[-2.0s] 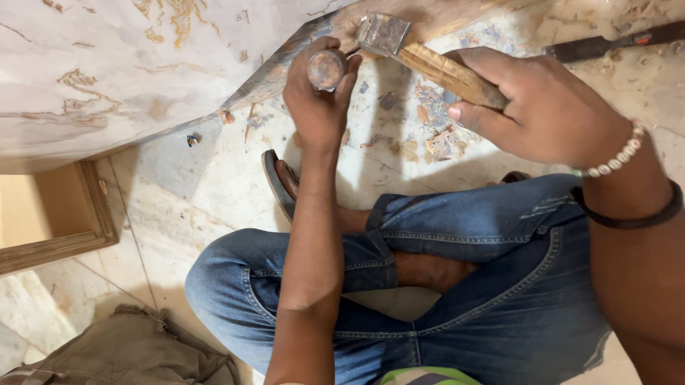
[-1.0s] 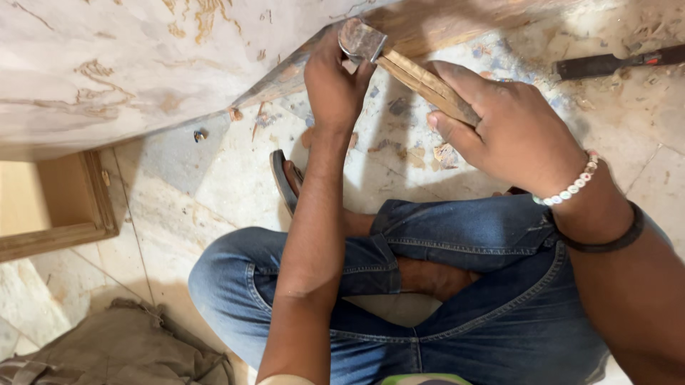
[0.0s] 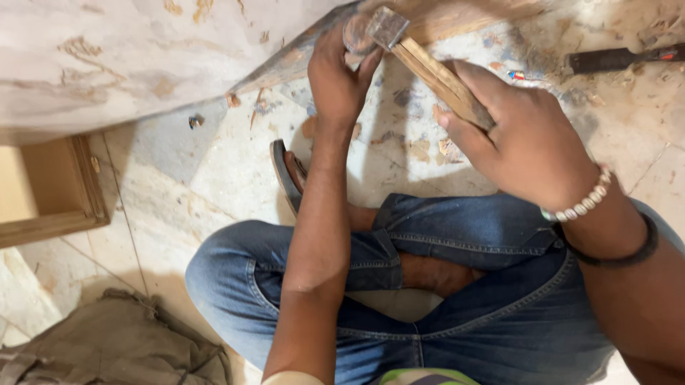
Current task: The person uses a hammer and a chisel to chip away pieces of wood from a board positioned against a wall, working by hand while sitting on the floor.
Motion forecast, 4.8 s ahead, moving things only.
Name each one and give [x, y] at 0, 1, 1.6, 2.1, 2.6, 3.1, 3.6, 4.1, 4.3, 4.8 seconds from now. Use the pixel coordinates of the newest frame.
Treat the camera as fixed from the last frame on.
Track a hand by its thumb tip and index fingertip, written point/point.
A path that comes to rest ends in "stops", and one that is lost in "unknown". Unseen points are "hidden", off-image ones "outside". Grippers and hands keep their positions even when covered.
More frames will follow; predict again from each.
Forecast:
wooden-handled hammer: [447, 86] [450, 110] [462, 99] [447, 113] [441, 96] [439, 98] [429, 92] [433, 94] [439, 94] [451, 102]
chisel with brown wooden handle: [356, 41] [352, 61] [359, 52] [355, 53] [351, 53] [349, 49] [349, 44] [348, 45] [347, 47] [354, 51]
left hand: [384, 48]/[358, 15] [371, 56]/[369, 23] [378, 63]/[359, 21] [380, 55]/[362, 30] [369, 65]/[356, 27] [358, 67]/[351, 24] [373, 57]/[346, 22] [375, 56]/[343, 21] [375, 55]/[349, 27] [378, 61]/[354, 25]
right hand: [442, 121]/[447, 66] [443, 137]/[447, 77] [451, 127]/[454, 60] [443, 143]/[442, 75] [437, 123]/[438, 64] [436, 124]/[441, 65] [428, 122]/[436, 70] [426, 122]/[431, 73] [421, 120]/[429, 60] [435, 128]/[444, 62]

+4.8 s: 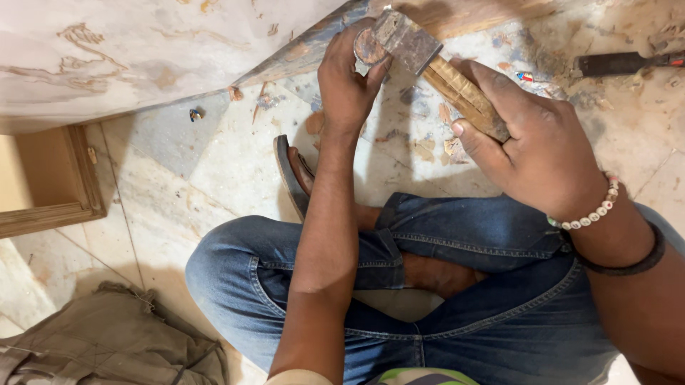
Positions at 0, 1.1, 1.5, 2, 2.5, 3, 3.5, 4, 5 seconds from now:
wooden-handled hammer: [471, 101] [469, 100] [444, 110] [464, 115] [467, 106] [467, 117] [458, 106] [461, 98] [522, 90]
chisel with brown wooden handle: [367, 49] [368, 50] [352, 59] [358, 63] [357, 58] [357, 66] [361, 51] [367, 42] [358, 47]
left hand: [391, 60]/[368, 23] [385, 65]/[368, 26] [389, 64]/[374, 47] [378, 74]/[362, 58] [383, 61]/[368, 48] [373, 67]/[363, 30] [381, 64]/[364, 30] [390, 51]/[371, 33] [398, 49]/[372, 40]
right hand: [454, 127]/[466, 61] [461, 128]/[467, 64] [450, 139]/[448, 84] [453, 145]/[468, 81] [463, 133]/[473, 68] [459, 139]/[463, 82] [454, 131]/[462, 77] [454, 123]/[464, 72] [492, 101]/[500, 65]

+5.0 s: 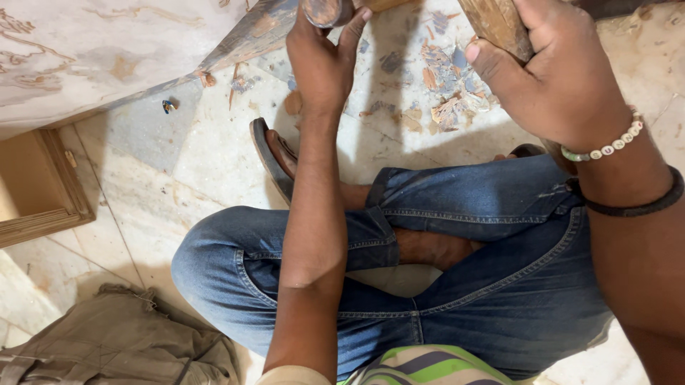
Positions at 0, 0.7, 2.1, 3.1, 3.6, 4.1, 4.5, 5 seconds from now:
wooden-handled hammer: [505, 34] [451, 51] [524, 5] [448, 118] [442, 119] [437, 116] stops
chisel with brown wooden handle: [325, 13] [343, 12] [405, 19] [391, 21] [415, 45] [408, 64] [424, 1] outside
left hand: [369, 9]/[339, 2] [366, 18]/outside [420, 43]/[408, 3] [424, 19]/outside [477, 40]/[448, 6] [430, 71]/[423, 32] [449, 14]/outside outside
right hand: [472, 52]/[477, 9] [436, 84]/[440, 24] outside [412, 86]/[421, 75] [409, 91]/[405, 80] outside/[465, 1] outside outside

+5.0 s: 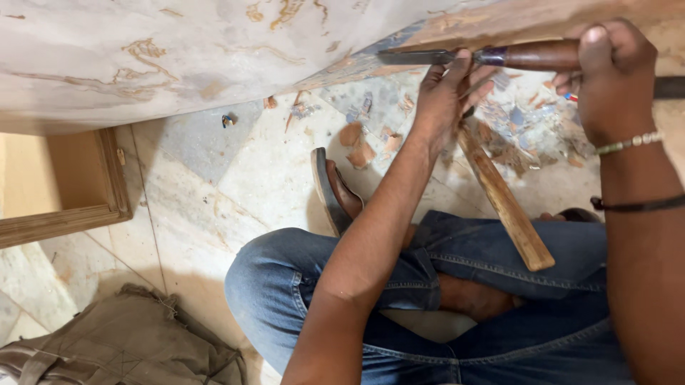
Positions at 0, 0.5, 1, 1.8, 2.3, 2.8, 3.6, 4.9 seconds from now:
wooden-handled hammer: [490, 176] [490, 176] [490, 176] [662, 107] [648, 139] [600, 133] [645, 131] [610, 126]
chisel with brown wooden handle: [492, 57] [494, 63] [487, 55] [476, 36] [476, 41] [476, 37] [414, 41] [489, 46]
left hand: [463, 54]/[474, 56] [484, 55]/[503, 62] [473, 47]/[490, 57] [464, 28]/[479, 39] [460, 38]/[477, 43] [457, 35]/[474, 42] [402, 33]/[422, 32] [474, 37]/[497, 47]
right hand: [594, 32]/[573, 48] [580, 66]/[570, 58] [525, 103]/[510, 117] outside/[631, 100] outside/[632, 100] [656, 119]/[585, 122] outside/[626, 104] [649, 117]/[583, 120]

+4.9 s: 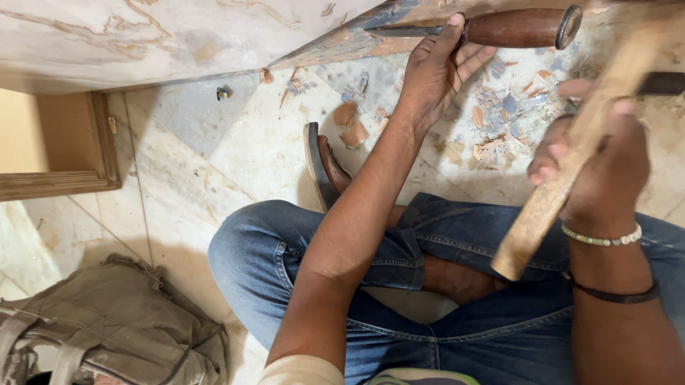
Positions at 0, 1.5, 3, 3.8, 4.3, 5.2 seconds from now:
wooden-handled hammer: [591, 123] [620, 130] [597, 128] [610, 157] [608, 151] [617, 143]
chisel with brown wooden handle: [471, 30] [456, 20] [442, 18] [436, 62] [428, 55] [436, 71]
left hand: [455, 20]/[480, 32] [439, 16]/[468, 20] [426, 12]/[452, 17] [422, 38]/[427, 44] [407, 40]/[422, 37] [418, 49]/[424, 45]
right hand: [635, 112]/[566, 113] [660, 109]/[585, 105] [661, 87]/[572, 99] [627, 152]/[587, 171] [617, 123]/[604, 160] [627, 113]/[617, 142]

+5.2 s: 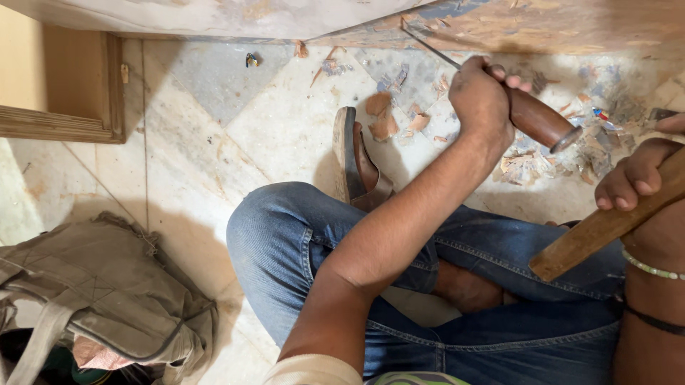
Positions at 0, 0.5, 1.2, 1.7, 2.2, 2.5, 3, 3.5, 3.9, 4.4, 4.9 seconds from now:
wooden-handled hammer: [655, 195] [649, 186] [615, 243] [655, 260] [644, 272] [647, 251] [629, 226] [610, 198] [642, 225] [645, 236] [640, 255]
chisel with brown wooden handle: [495, 88] [481, 79] [512, 38] [516, 22] [522, 24] [487, 20] [534, 17] [529, 32] [525, 35] [523, 34] [501, 28]
left hand: [481, 61]/[489, 58] [457, 45]/[468, 56] [505, 16]/[515, 14] [508, 14]/[519, 15] outside [479, 9]/[499, 11] outside [521, 13]/[547, 13] [512, 9]/[544, 13] [516, 6]/[549, 22] [494, 7]/[525, 14]
right hand: [675, 168]/[657, 194] outside/[636, 181] [654, 213]/[628, 197] [678, 211]/[671, 226] [675, 219]/[667, 235] outside/[677, 245] [672, 207]/[652, 227] [653, 182]/[617, 191] [684, 192]/[654, 202] [675, 202]/[647, 217] [674, 203]/[645, 215]

